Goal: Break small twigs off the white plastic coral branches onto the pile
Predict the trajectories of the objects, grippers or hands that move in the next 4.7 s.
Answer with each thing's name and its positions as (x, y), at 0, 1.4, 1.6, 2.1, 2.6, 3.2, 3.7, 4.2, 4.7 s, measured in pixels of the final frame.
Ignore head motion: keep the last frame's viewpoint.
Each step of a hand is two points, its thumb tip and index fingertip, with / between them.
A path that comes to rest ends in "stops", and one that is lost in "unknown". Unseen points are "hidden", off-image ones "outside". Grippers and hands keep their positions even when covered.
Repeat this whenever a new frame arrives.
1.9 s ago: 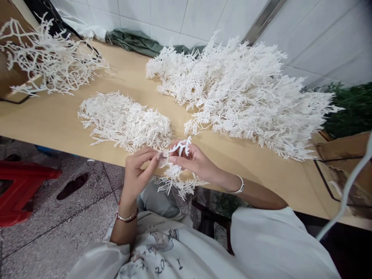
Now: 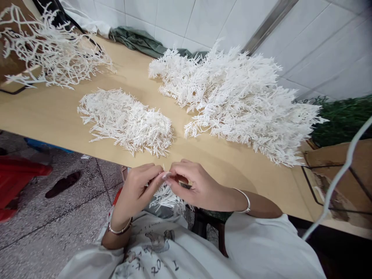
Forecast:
white plastic coral branch: (167, 195) (183, 188) (185, 182) (184, 180) (184, 179) (179, 185) (177, 187) (173, 190) (171, 204)
left hand: (164, 176)/(155, 189) (157, 130)/(158, 128) (160, 135)/(154, 126) (158, 132)/(155, 136) (146, 128)/(153, 128) (174, 159)/(165, 169) (169, 168)/(161, 181) (163, 163)/(162, 171) (167, 161)/(162, 170)
right hand: (169, 181)/(179, 188) (181, 151)/(189, 164) (180, 151)/(189, 159) (178, 149)/(183, 153) (177, 148)/(179, 155) (171, 159)/(186, 169) (172, 159)/(182, 171) (166, 170)/(171, 171) (169, 171)/(175, 180)

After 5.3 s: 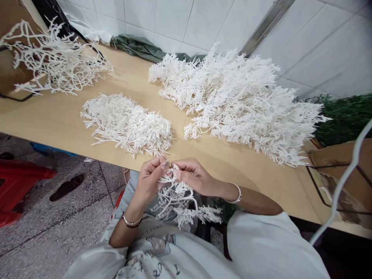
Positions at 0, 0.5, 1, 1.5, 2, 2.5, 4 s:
white plastic coral branch: (179, 198) (183, 194) (186, 198) (186, 189) (186, 186) (183, 193) (180, 188)
left hand: (168, 163)/(166, 175) (167, 169)/(160, 185) (161, 159)/(153, 182) (148, 120)/(146, 127) (153, 132)/(154, 128) (158, 150)/(153, 165) (142, 128)/(142, 141)
right hand: (173, 171)/(185, 179) (172, 173)/(179, 180) (188, 176)/(197, 187) (184, 152)/(190, 165) (184, 148)/(190, 162) (174, 167)/(186, 179) (179, 160)/(191, 173)

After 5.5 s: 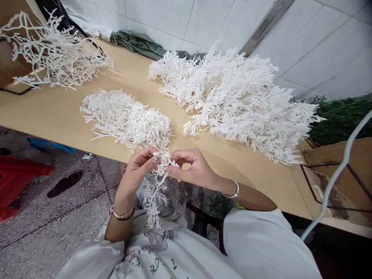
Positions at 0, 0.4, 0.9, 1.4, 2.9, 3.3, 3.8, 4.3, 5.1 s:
white plastic coral branch: (157, 184) (174, 188) (158, 196) (167, 195) (185, 191) (184, 183) (184, 184) (182, 186) (186, 185)
left hand: (157, 155)/(159, 160) (174, 171)/(164, 167) (162, 159)/(157, 172) (163, 163)/(150, 179) (153, 159)/(143, 181) (148, 120)/(144, 126) (159, 132)/(160, 133) (161, 150)/(155, 165) (137, 133)/(134, 150)
right hand: (165, 169)/(169, 168) (169, 172)/(178, 174) (168, 166)/(175, 173) (168, 176)/(182, 181) (184, 171)/(198, 174) (181, 150)/(191, 159) (176, 151)/(184, 157) (169, 164)/(179, 171) (180, 163)/(190, 169)

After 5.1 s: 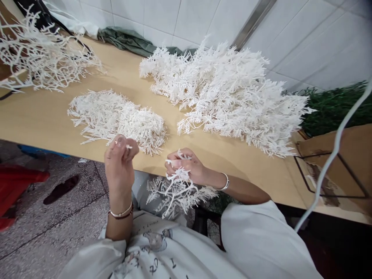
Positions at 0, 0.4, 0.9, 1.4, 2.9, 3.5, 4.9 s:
white plastic coral branch: (179, 187) (177, 183) (176, 187) (172, 185) (174, 190) stops
left hand: (125, 135)/(124, 154) (142, 124)/(142, 123) (175, 166)/(159, 164) (161, 156)/(159, 166) (158, 157)/(146, 172) (160, 160)/(150, 175) (159, 165)/(152, 184)
right hand: (171, 164)/(183, 169) (168, 153)/(173, 162) (167, 148)/(177, 159) (166, 153)/(173, 163) (157, 172)/(179, 175) (156, 173)/(177, 176) (162, 180)/(182, 182)

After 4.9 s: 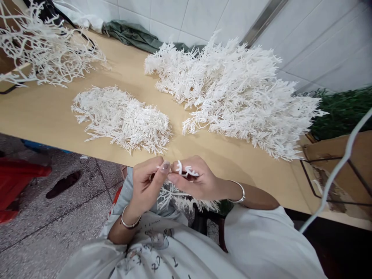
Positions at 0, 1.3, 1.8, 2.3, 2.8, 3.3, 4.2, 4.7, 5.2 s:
white plastic coral branch: (181, 194) (175, 187) (184, 180) (182, 191) (179, 192) (183, 198) (180, 187) (191, 184) (288, 207)
left hand: (166, 167)/(158, 185) (138, 134)/(139, 141) (146, 121)/(138, 111) (170, 161)/(161, 173) (166, 164)/(150, 177) (169, 159)/(163, 180) (148, 124)/(147, 143) (140, 112)/(136, 121) (113, 114)/(115, 116)
right hand: (169, 182)/(190, 185) (166, 169)/(180, 175) (173, 150)/(183, 161) (172, 157)/(178, 172) (161, 178)/(178, 181) (173, 178)/(190, 187) (190, 147)/(189, 170) (209, 118)/(205, 147) (361, 85)/(360, 132)

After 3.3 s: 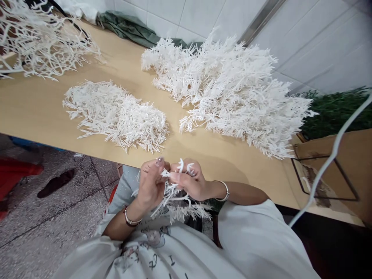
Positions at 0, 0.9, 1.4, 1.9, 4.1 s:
white plastic coral branch: (179, 197) (177, 186) (188, 182) (283, 205) outside
left hand: (166, 157)/(159, 178) (145, 121)/(143, 141) (137, 109)/(132, 118) (107, 110)/(109, 112) (101, 264)/(110, 265)
right hand: (169, 177)/(187, 185) (187, 144)/(186, 168) (207, 116)/(202, 145) (359, 83)/(355, 130) (103, 230)/(93, 237)

